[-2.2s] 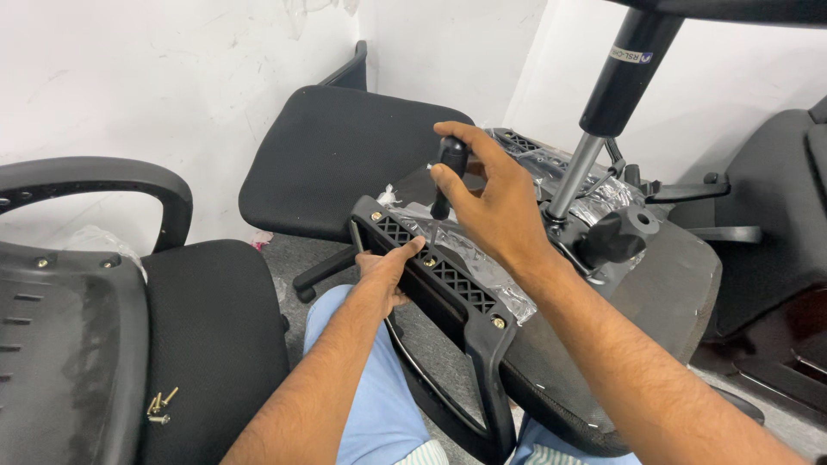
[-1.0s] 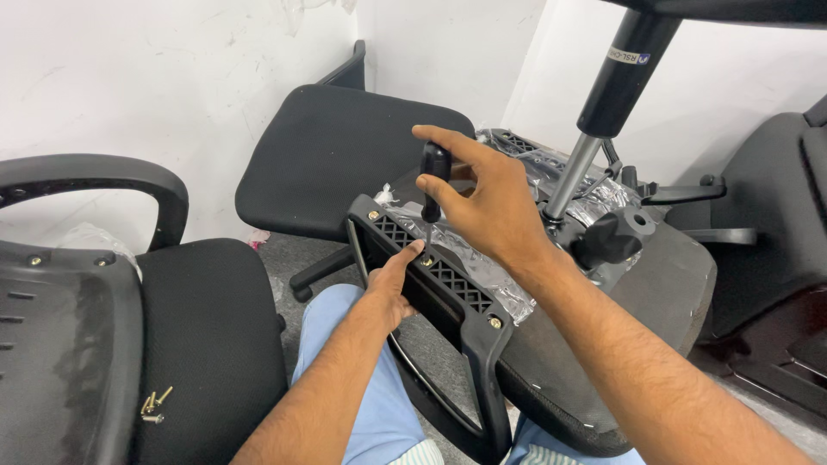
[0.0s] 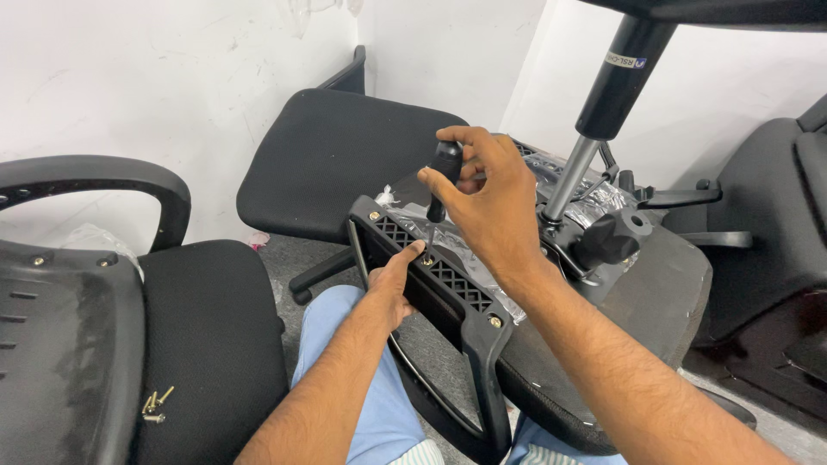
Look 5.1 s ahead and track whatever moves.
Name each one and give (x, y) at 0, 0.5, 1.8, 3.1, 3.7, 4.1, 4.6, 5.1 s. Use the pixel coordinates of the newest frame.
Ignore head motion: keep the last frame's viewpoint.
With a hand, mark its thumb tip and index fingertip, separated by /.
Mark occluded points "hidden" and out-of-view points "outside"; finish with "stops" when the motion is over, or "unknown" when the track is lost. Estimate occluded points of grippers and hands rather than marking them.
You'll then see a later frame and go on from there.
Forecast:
right hand: (427, 178)/(443, 141) (432, 175)/(433, 140) (444, 174)/(442, 144) (423, 174)/(427, 140) (429, 175)/(436, 153) (443, 182)/(446, 139) (426, 184)/(431, 141) (418, 183)/(430, 144)

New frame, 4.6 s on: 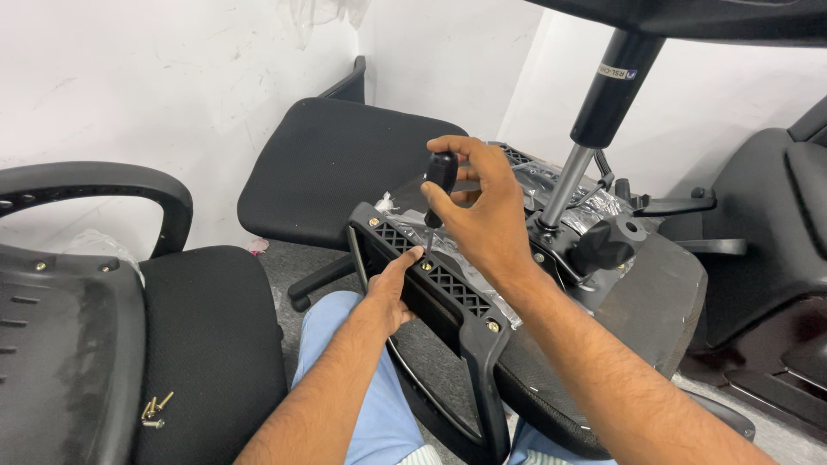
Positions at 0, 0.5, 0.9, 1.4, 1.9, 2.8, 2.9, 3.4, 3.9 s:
right hand: (427, 191)/(431, 150) (419, 190)/(430, 153) (451, 190)/(439, 157) (444, 184)/(446, 157) (429, 181)/(440, 150) (457, 186)/(453, 145) (458, 184)/(448, 146) (455, 186)/(449, 145) (439, 188)/(438, 154)

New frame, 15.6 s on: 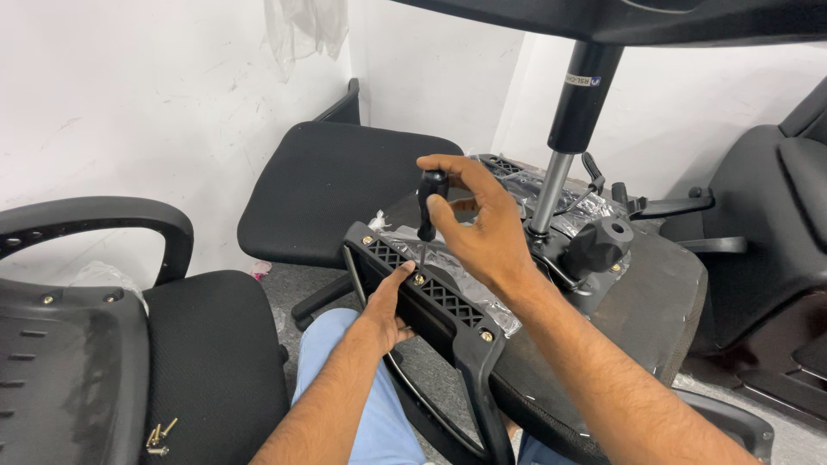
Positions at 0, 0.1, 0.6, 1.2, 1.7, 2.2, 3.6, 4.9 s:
right hand: (436, 204)/(424, 168) (424, 207)/(423, 171) (426, 203)/(424, 173) (444, 202)/(435, 163) (440, 202)/(429, 168) (439, 201)/(438, 153) (436, 197)/(434, 164) (418, 201)/(422, 166)

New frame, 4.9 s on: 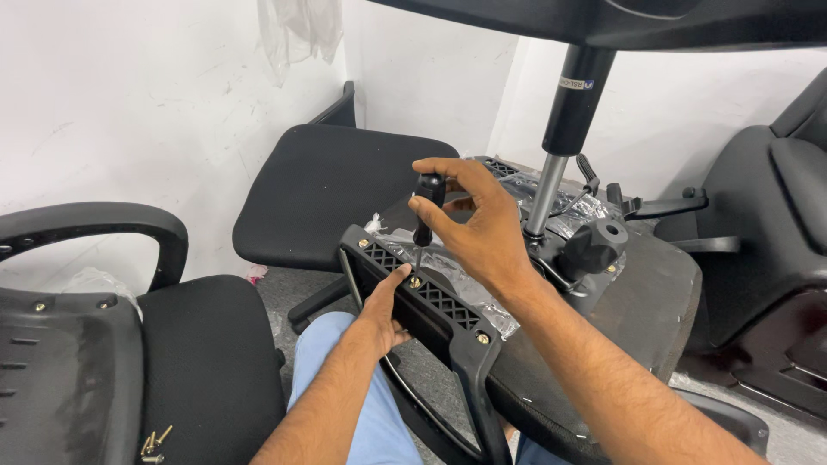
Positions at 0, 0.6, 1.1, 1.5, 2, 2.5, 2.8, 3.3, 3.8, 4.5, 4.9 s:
right hand: (412, 205)/(416, 170) (409, 210)/(411, 169) (415, 209)/(418, 176) (419, 206)/(422, 169) (427, 201)/(426, 159) (431, 202)/(420, 163) (426, 201)/(426, 155) (413, 208)/(411, 172) (412, 208)/(416, 172) (431, 197)/(423, 157) (418, 204)/(421, 165)

